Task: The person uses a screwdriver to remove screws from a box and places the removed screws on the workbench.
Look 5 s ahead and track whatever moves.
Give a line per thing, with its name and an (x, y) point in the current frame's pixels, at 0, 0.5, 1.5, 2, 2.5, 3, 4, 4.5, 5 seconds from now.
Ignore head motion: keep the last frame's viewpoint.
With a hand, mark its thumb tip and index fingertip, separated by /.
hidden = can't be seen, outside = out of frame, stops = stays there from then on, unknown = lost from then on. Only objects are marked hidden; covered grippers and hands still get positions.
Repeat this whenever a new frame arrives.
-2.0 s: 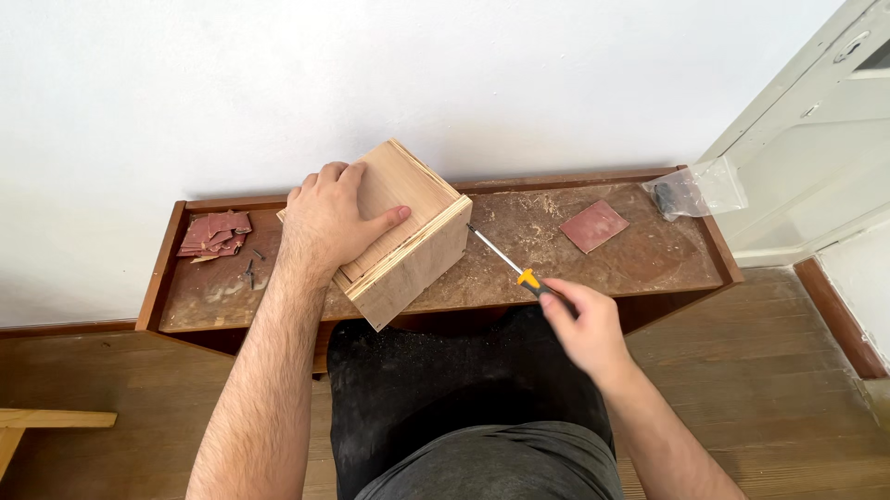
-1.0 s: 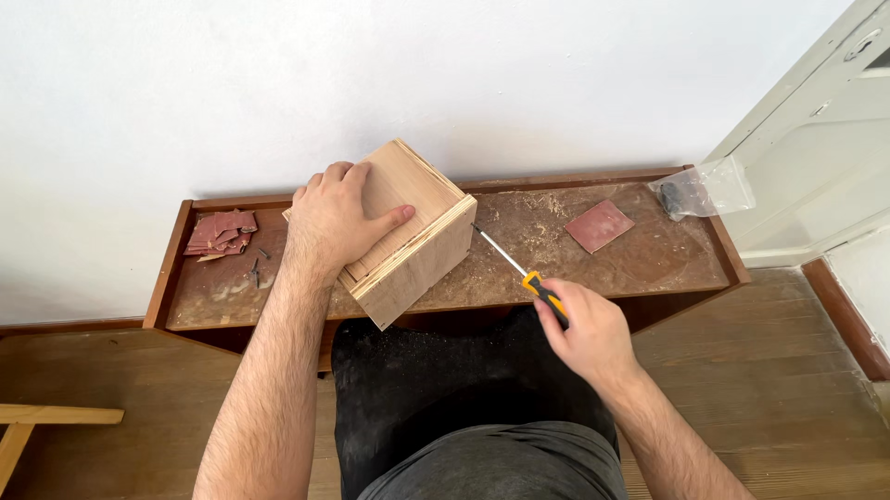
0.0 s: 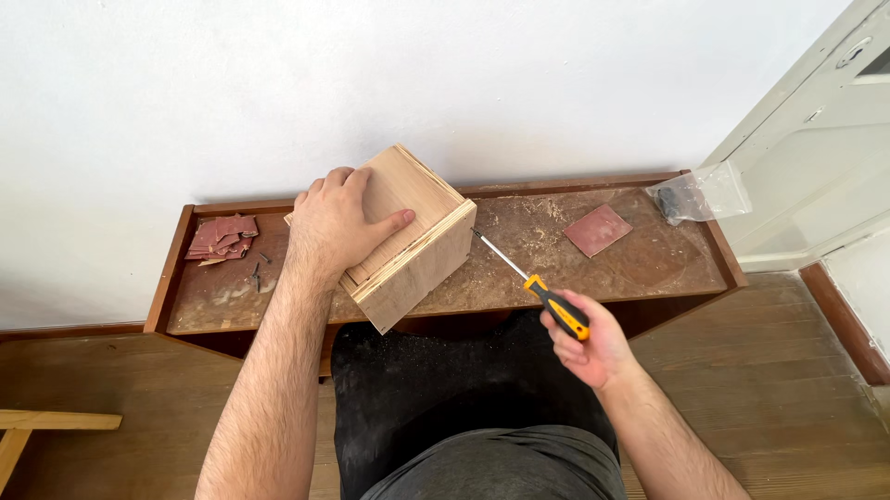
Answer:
right hand: (567, 293)/(545, 294) (579, 285)/(556, 279) (565, 311)/(550, 297) (575, 303)/(558, 290) (577, 302)/(557, 293) (557, 322)/(549, 293) (561, 314)/(557, 293) (545, 327)/(558, 301) (562, 306)/(542, 310)

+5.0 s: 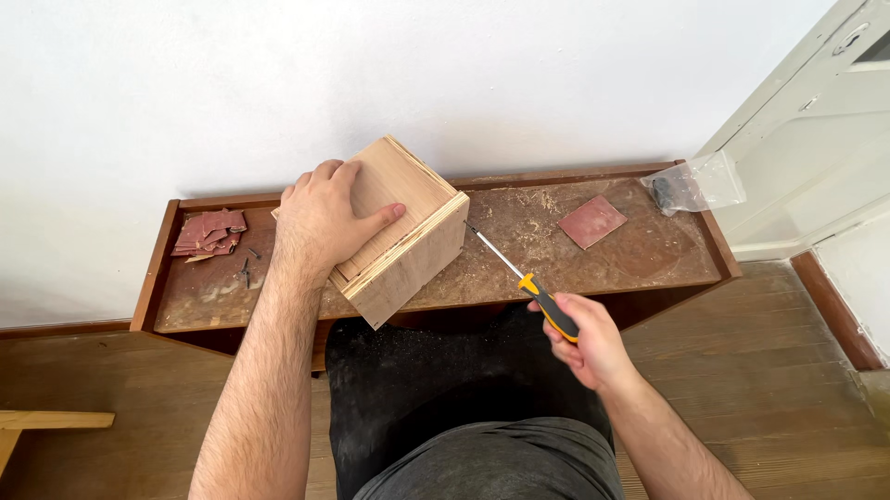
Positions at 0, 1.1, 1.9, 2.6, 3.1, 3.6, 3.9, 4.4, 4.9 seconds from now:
yellow and black screwdriver: (527, 282) (528, 283) (530, 281) (536, 275) (534, 281) (534, 283) (537, 281) (541, 276) (557, 286)
left hand: (402, 209)/(357, 168) (403, 208)/(357, 167) (403, 208)/(357, 168) (400, 205)/(356, 168) (549, 302)/(540, 314) (564, 286)/(559, 289) (561, 286)/(554, 291) (506, 253)/(515, 255) (483, 235)/(496, 233)
right hand: (556, 299)/(536, 303) (560, 294)/(539, 293) (556, 294)/(542, 285) (553, 307)/(566, 284) (555, 309)/(553, 309) (591, 306)/(565, 338) (573, 324)/(585, 304) (579, 316)/(590, 297) (600, 318)/(605, 321)

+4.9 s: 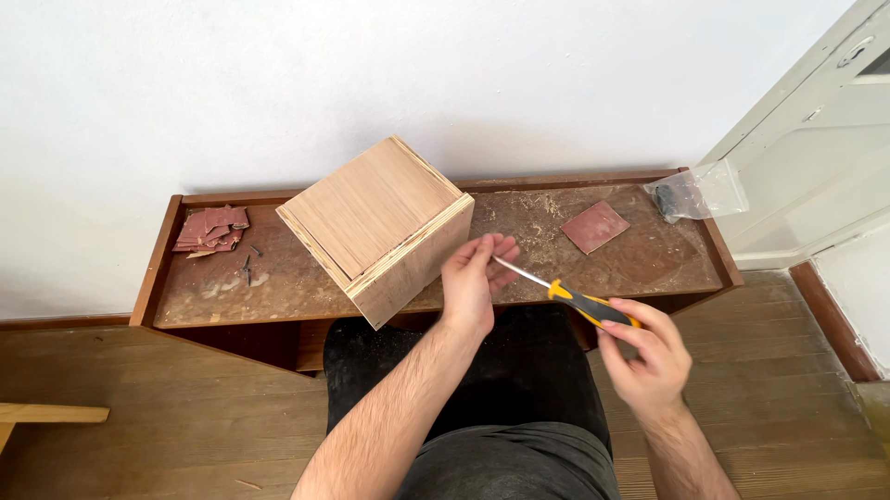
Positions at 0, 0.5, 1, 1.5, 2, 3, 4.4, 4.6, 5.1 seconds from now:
plywood box: (381, 228) (381, 228) (381, 228) (381, 228) (383, 232) (384, 237) (380, 229) (414, 213) (416, 212)
yellow and black screwdriver: (559, 290) (605, 313) (572, 310) (568, 309) (523, 298) (525, 299) (565, 285) (556, 284) (554, 284)
left hand: (485, 237)/(499, 236) (378, 356)/(374, 353) (257, 264)/(237, 273) (317, 228)/(293, 195) (301, 218)/(307, 214) (406, 168)/(368, 136) (414, 142)/(410, 122) (377, 131)/(391, 110) (327, 176)/(327, 166)
right hand: (601, 324)/(606, 326) (658, 333)/(666, 339) (625, 323)/(632, 330) (616, 326)/(621, 328) (549, 330)/(563, 314) (554, 334)/(568, 319) (596, 322)/(612, 309) (592, 321)/(607, 311) (585, 321)/(600, 312)

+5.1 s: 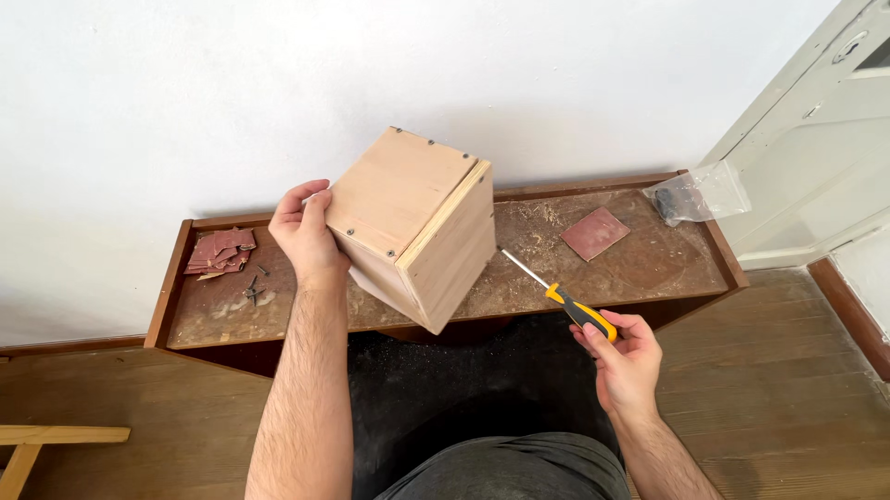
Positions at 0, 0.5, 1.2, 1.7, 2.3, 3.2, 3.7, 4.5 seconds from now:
plywood box: (414, 226) (394, 231) (396, 234) (399, 231) (399, 231) (382, 234) stops
yellow and black screwdriver: (555, 292) (547, 282) (535, 259) (536, 259) (535, 257) (535, 255) (538, 254) (543, 247)
small black screw: (485, 178) (485, 178) (453, 211) (456, 208) (454, 210) (425, 224) (439, 217) (438, 217)
left hand: (325, 196)/(325, 186) (306, 197)/(307, 191) (362, 172)/(335, 173) (377, 167)/(342, 174) (377, 167)/(343, 170) (574, 268)/(564, 289) (576, 266)/(572, 271) (586, 266)/(582, 273)
right hand: (588, 328)/(602, 318) (578, 320)/(596, 307) (574, 303)/(597, 285) (587, 285)/(589, 286) (577, 293)/(588, 281) (583, 287)/(588, 293) (610, 286)/(598, 321) (605, 290)/(610, 281)

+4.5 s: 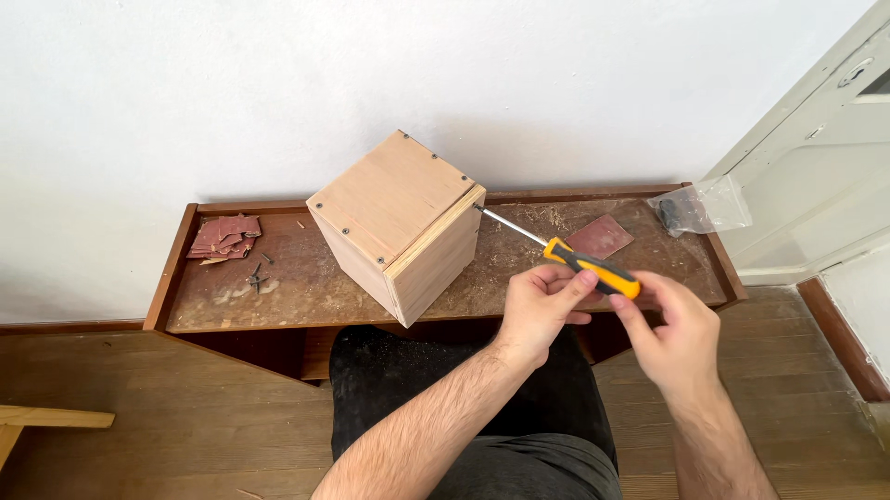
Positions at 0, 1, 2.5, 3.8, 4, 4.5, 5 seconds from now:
left hand: (599, 269)/(593, 276) (600, 277)/(595, 271) (597, 281)/(593, 275) (600, 281)/(601, 284) (598, 287)/(599, 274) (599, 291)/(602, 278) (598, 295)/(599, 282)
right hand: (615, 294)/(620, 285) (612, 311)/(622, 297) (617, 303)/(616, 305) (620, 310)/(629, 291) (607, 323)/(631, 297) (603, 329)/(625, 296) (610, 327)/(629, 310)

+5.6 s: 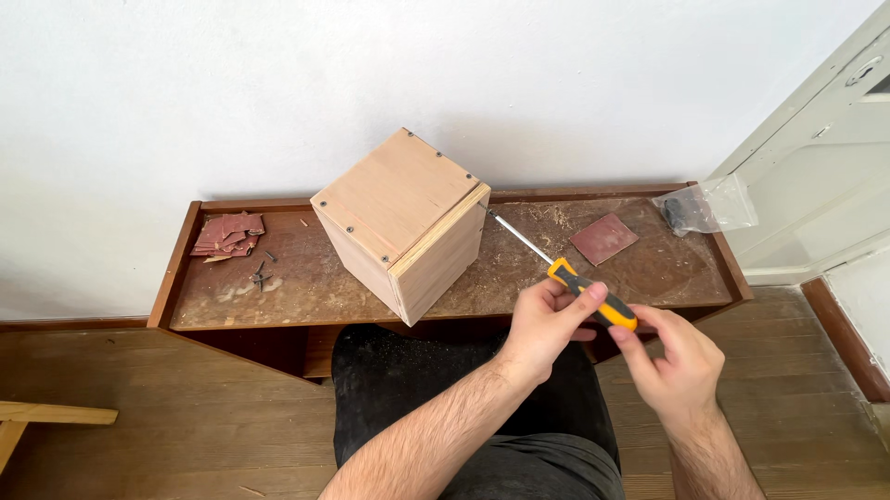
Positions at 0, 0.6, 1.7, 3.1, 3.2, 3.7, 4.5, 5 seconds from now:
yellow and black screwdriver: (560, 269) (562, 269) (570, 267) (610, 294) (594, 287) (549, 279) stops
small black screw: (487, 210) (488, 210) (491, 211) hidden hidden hidden (259, 273) (259, 273)
left hand: (602, 290)/(601, 290) (610, 293)/(594, 307) (520, 232)/(524, 233) (260, 275)/(258, 272) (261, 275)/(259, 271) (266, 251)/(258, 247) (431, 265)/(427, 227) (432, 265)/(430, 229)
right hand: (618, 324)/(630, 312) (611, 322)/(633, 305) (618, 319)/(644, 310) (678, 337)/(711, 314) (654, 330)/(685, 309) (590, 321)/(611, 309) (586, 319)/(606, 306) (589, 314)/(603, 304)

